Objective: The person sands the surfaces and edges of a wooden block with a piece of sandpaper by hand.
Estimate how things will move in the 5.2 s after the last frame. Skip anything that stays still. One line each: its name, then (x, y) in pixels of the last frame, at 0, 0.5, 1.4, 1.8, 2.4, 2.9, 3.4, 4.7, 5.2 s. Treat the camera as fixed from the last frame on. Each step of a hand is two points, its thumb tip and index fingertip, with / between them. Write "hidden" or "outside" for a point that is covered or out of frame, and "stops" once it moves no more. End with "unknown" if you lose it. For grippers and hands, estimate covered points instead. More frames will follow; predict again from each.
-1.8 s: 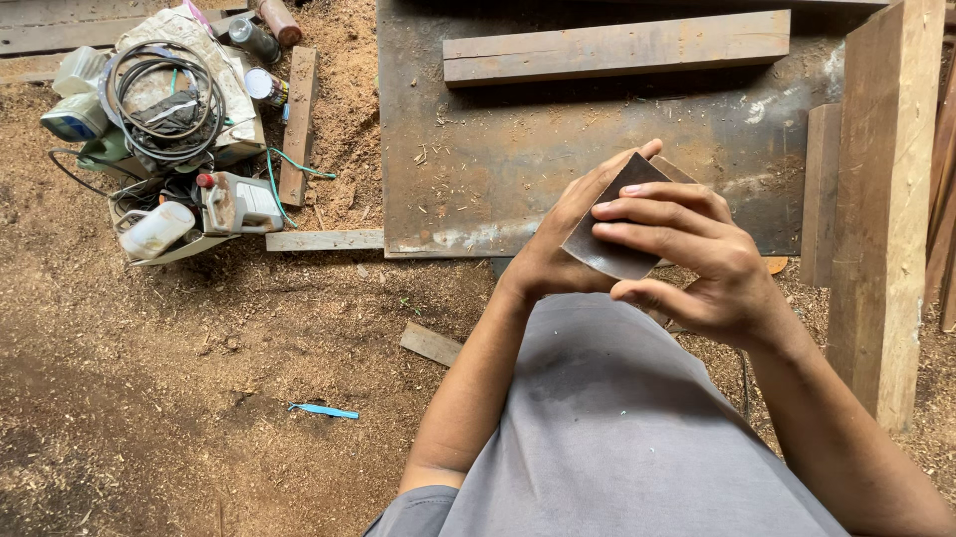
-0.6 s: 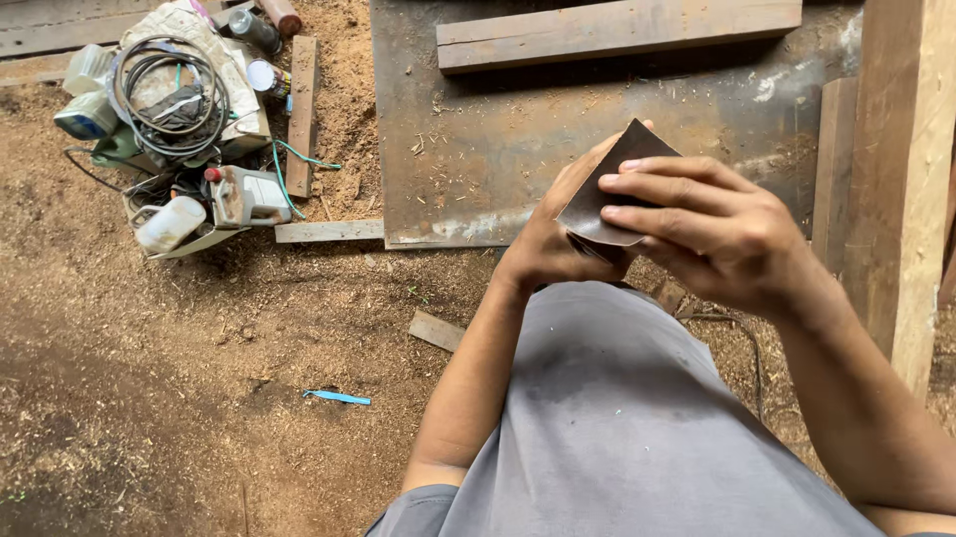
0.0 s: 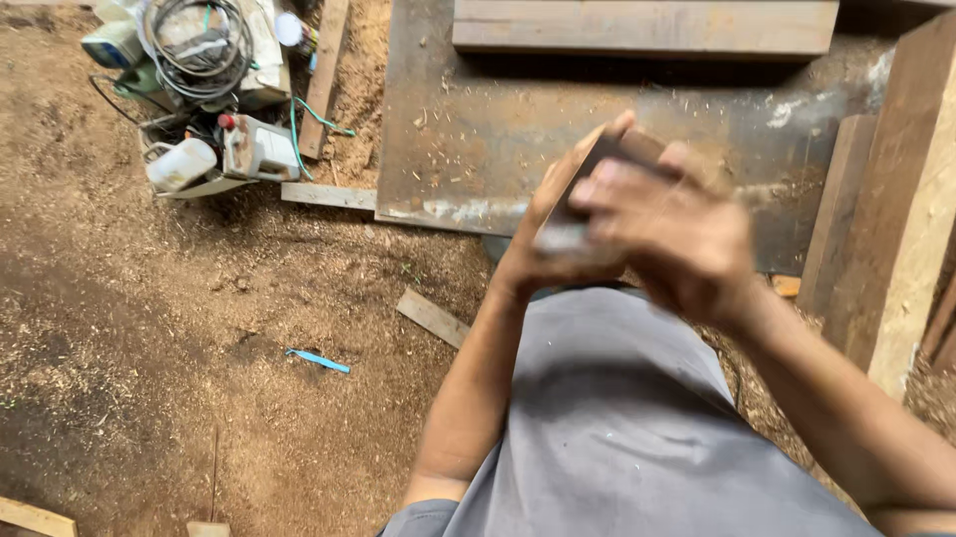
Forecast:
brown wooden block: (627, 154) (579, 235) (605, 181) (605, 185) (606, 210) (576, 197) (557, 204) (595, 220) (647, 226)
dark sandpaper piece: (595, 197) (622, 172) (613, 219) (617, 226) (642, 200) (608, 184) (588, 197) (620, 187) (673, 176)
left hand: (633, 255)/(611, 139) (622, 252)/(604, 134) (661, 259)/(569, 138) (656, 281)/(573, 133) (646, 269)/(586, 137) (611, 258)/(552, 122) (580, 270)/(540, 125) (627, 253)/(589, 134) (679, 260)/(641, 129)
right hand: (614, 229)/(606, 225) (617, 230)/(619, 224) (623, 250)/(625, 234) (613, 252)/(623, 246) (635, 231)/(646, 214) (599, 220)/(615, 205) (571, 229)/(587, 217) (604, 230)/(602, 205) (655, 225)/(658, 198)

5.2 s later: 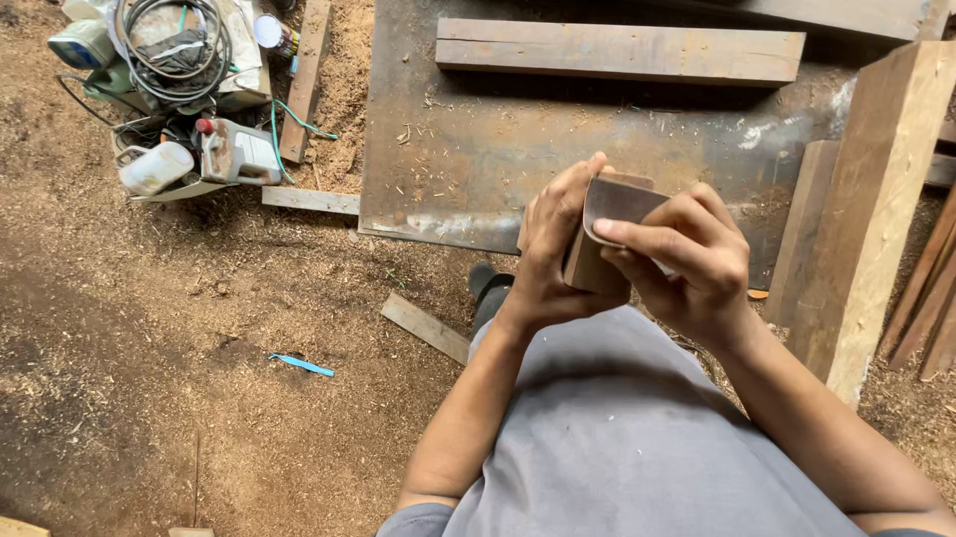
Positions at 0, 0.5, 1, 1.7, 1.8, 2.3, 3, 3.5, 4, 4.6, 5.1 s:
brown wooden block: (597, 254) (584, 213) (578, 216) (560, 213) (524, 271) (574, 217) (548, 281) (584, 214) (554, 245) (547, 171) (538, 214)
dark sandpaper piece: (617, 210) (561, 259) (511, 248) (499, 253) (525, 217) (513, 260) (586, 211) (541, 269) (602, 187) (530, 228) (577, 204)
left hand: (630, 285)/(590, 163) (610, 283)/(561, 162) (584, 299)/(556, 169) (554, 304)/(539, 168) (557, 296)/(531, 172) (563, 305)/(551, 176) (580, 293)/(560, 189) (574, 288)/(553, 190) (572, 282)/(553, 198) (548, 232)/(514, 146) (548, 296)/(554, 139)
right hand: (602, 255)/(602, 232) (558, 279)/(554, 270) (512, 257)/(515, 264) (490, 274)/(477, 266) (513, 267)/(502, 250) (511, 307)/(500, 300) (564, 283)/(559, 270) (540, 309)/(531, 305) (628, 216)/(617, 212) (516, 272)/(516, 267) (553, 259)/(550, 256)

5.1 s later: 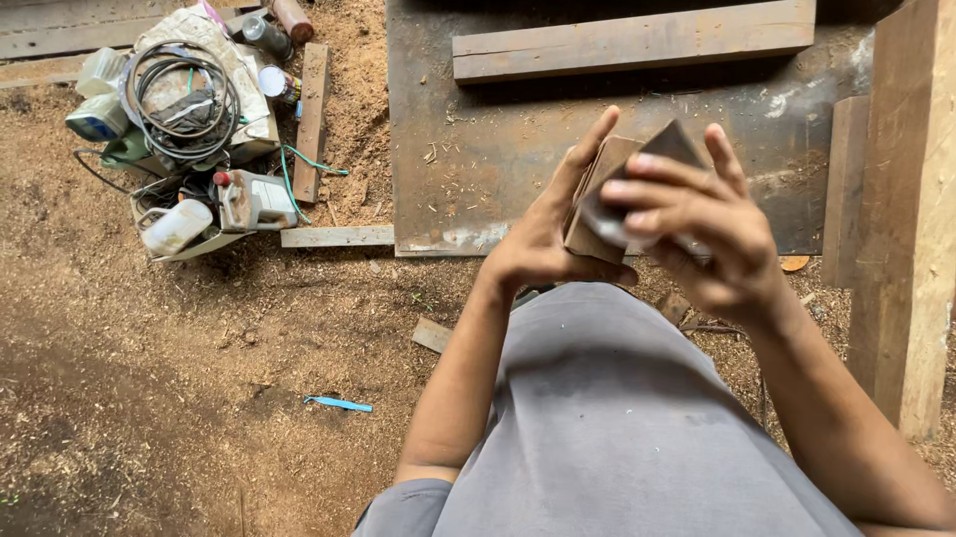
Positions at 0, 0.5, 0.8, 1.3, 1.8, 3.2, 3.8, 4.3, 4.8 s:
brown wooden block: (597, 201) (638, 174) (630, 178) (553, 213) (524, 221) (546, 239) (540, 225) (539, 231) (552, 233)
dark sandpaper piece: (645, 182) (685, 211) (712, 173) (584, 258) (537, 241) (566, 222) (553, 231) (552, 209) (557, 236)
left hand: (619, 282)/(604, 126) (683, 227)/(596, 142) (673, 219)/(584, 140) (602, 272)/(516, 167) (536, 302)/(475, 168) (514, 215)/(519, 196) (521, 204)/(516, 182) (524, 201)/(520, 181) (530, 220)/(530, 196)
right hand: (626, 242)/(625, 239) (644, 242)/(667, 237) (664, 219)/(677, 217) (597, 296)/(591, 278) (555, 262)/(552, 252) (561, 211)/(553, 222) (561, 223)/(561, 242) (558, 203)/(546, 209) (585, 271)/(574, 255)

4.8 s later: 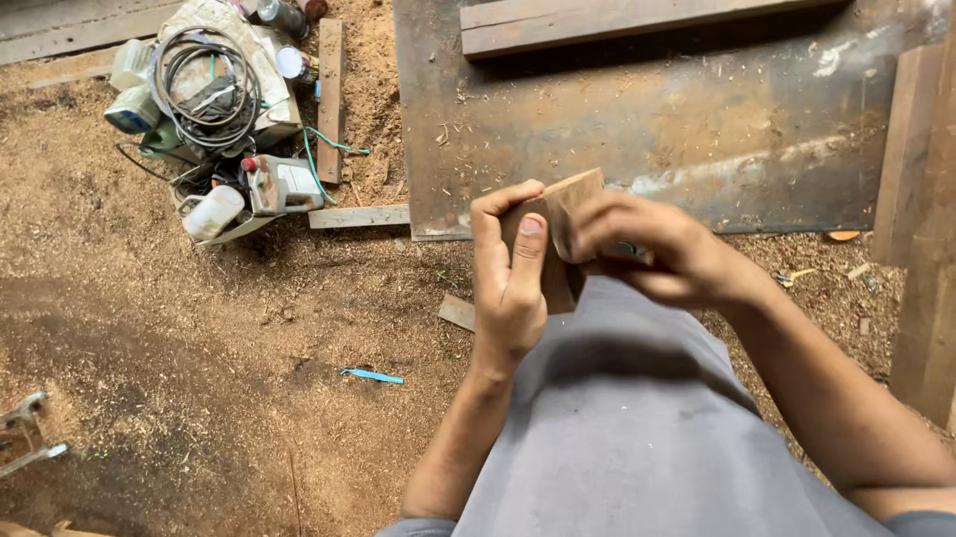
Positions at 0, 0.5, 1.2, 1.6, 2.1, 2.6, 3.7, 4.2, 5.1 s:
brown wooden block: (556, 231) (512, 217) (534, 206) (521, 199) (518, 230) (525, 226) (542, 229) (533, 255) (567, 236)
dark sandpaper piece: (565, 231) (517, 255) (561, 216) (534, 220) (556, 194) (549, 224) (511, 189) (517, 193) (572, 162)
left hand: (530, 219)/(532, 191) (472, 207)/(477, 185) (508, 198)/(504, 172) (486, 201)/(483, 177) (492, 209)/(488, 184) (502, 211)/(500, 188) (493, 210)/(490, 182) (495, 212)/(500, 184) (543, 188)/(551, 159)
right hand: (595, 268)/(582, 252) (545, 278)/(534, 266) (579, 248)/(578, 229) (548, 235)/(544, 225) (563, 181)/(551, 170) (565, 223)/(559, 210) (520, 213)/(516, 180) (530, 239)/(518, 218) (577, 225)/(579, 198)

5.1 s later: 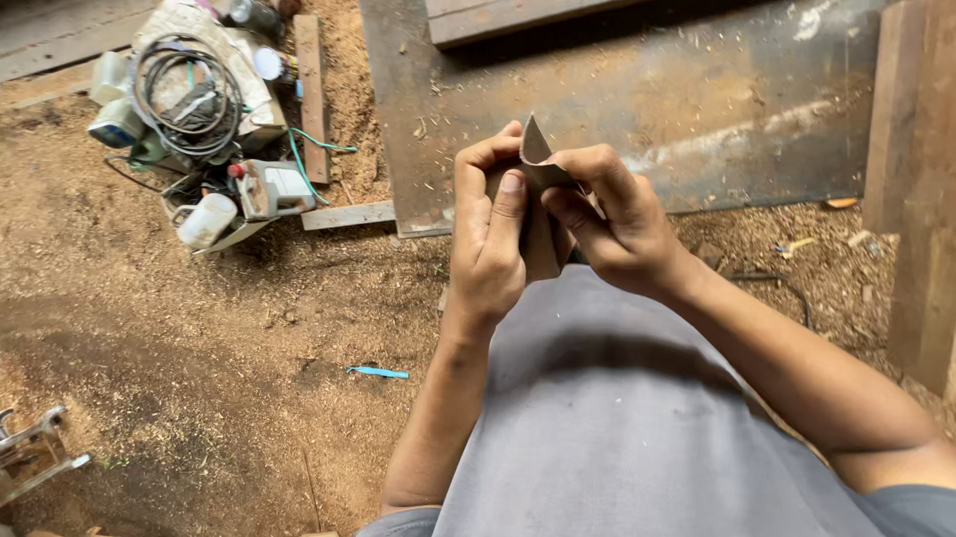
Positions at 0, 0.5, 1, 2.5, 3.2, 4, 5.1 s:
brown wooden block: (539, 227) (542, 198) (535, 221) (546, 229) (541, 226) (542, 223) (529, 219)
dark sandpaper piece: (539, 152) (543, 243) (558, 170) (558, 180) (556, 187) (576, 194) (564, 214)
right hand: (549, 215)/(547, 188) (572, 278)/(563, 266) (574, 219)/(565, 198) (582, 227)/(526, 134) (577, 239)/(526, 137) (591, 215)/(584, 176) (565, 229)/(559, 192)

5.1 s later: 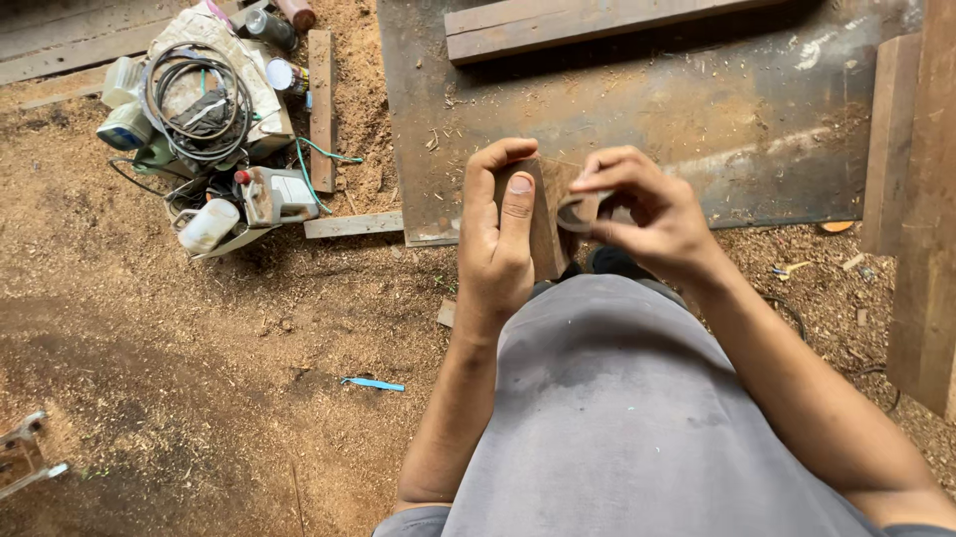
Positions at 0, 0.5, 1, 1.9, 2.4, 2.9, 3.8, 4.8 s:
brown wooden block: (548, 213) (547, 207) (545, 209) (567, 191) (591, 199) (594, 204) (599, 175) (616, 179)
dark sandpaper piece: (580, 210) (577, 235) (579, 234) (588, 181) (607, 194) (614, 183) (596, 179) (605, 169)
left hand: (521, 177)/(531, 146) (516, 175)/(529, 150) (516, 173)/(531, 148) (539, 148)/(550, 128) (566, 147)/(577, 126) (577, 146)/(587, 128) (575, 147)/(574, 121) (583, 139)/(592, 127)
right hand: (580, 226)/(575, 189) (588, 251)/(579, 214) (580, 271)/(584, 232) (601, 217)/(599, 207) (626, 214)/(628, 215) (621, 215)/(621, 208) (601, 207)/(595, 197) (615, 186)/(607, 173)

